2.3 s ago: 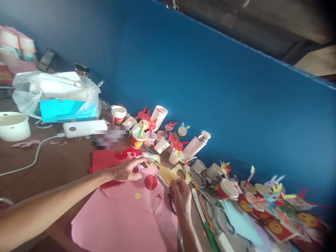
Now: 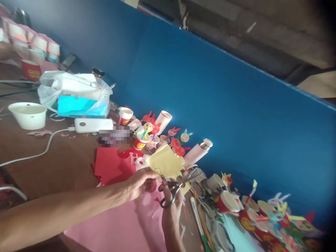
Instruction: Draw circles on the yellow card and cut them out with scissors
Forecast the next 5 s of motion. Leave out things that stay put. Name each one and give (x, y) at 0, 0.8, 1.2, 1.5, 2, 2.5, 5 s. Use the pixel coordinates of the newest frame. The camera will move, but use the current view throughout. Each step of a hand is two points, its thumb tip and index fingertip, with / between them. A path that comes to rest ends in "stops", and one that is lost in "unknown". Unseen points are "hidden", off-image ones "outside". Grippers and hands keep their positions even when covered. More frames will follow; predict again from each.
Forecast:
yellow card with drawn circles: (165, 162) (164, 165) (151, 151) (154, 154) (157, 158) stops
black-handled scissors: (176, 188) (179, 188) (158, 192) stops
left hand: (159, 175)/(157, 175) (160, 178)/(159, 180) (154, 162)/(152, 161) (155, 167)/(153, 169) (157, 172)/(156, 178) stops
right hand: (166, 184)/(165, 183) (173, 189)/(171, 183) (152, 200)/(150, 191) (153, 201)/(149, 191) (154, 198)/(150, 184) (155, 199)/(150, 187) (154, 198)/(149, 194)

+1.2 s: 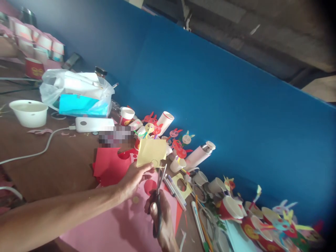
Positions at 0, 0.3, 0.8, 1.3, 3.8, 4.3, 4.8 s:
yellow card with drawn circles: (152, 153) (156, 156) (158, 160) (158, 162) (157, 163) (158, 163) hidden
left hand: (155, 164)/(153, 163) (156, 169)/(154, 171) (158, 175)/(157, 181) (159, 177)/(157, 184) (159, 176)/(158, 183) (158, 177)/(156, 181) unknown
right hand: (152, 204)/(150, 195) (153, 205)/(149, 195) (154, 203)/(150, 188) (155, 203)/(151, 190) (155, 202)/(149, 198) (154, 204)/(149, 200) (153, 204)/(149, 201)

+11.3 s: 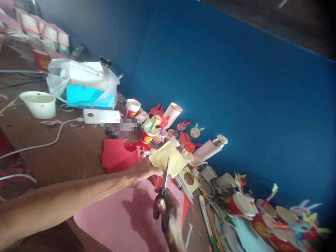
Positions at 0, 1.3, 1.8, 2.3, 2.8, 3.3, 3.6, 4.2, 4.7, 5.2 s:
yellow card with drawn circles: (169, 160) (169, 161) (169, 163) (168, 164) (170, 163) (171, 166) (170, 166) (170, 168) (170, 168) (173, 171)

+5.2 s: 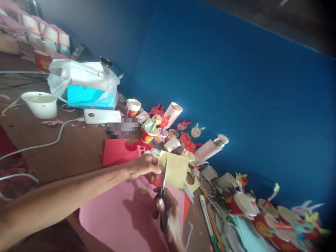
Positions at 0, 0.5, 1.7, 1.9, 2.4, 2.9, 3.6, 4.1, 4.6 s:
yellow card with drawn circles: (174, 170) (173, 171) (176, 171) (174, 173) (174, 175) (174, 176) (175, 177) (175, 177) (181, 177)

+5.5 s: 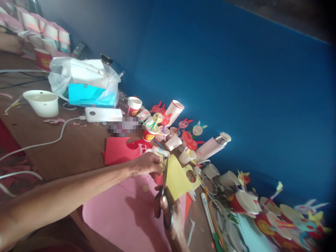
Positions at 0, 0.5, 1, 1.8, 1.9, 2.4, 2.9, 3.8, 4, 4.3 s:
yellow card with drawn circles: (178, 178) (176, 179) (179, 178) (172, 173) (172, 174) (171, 173) (168, 174) stops

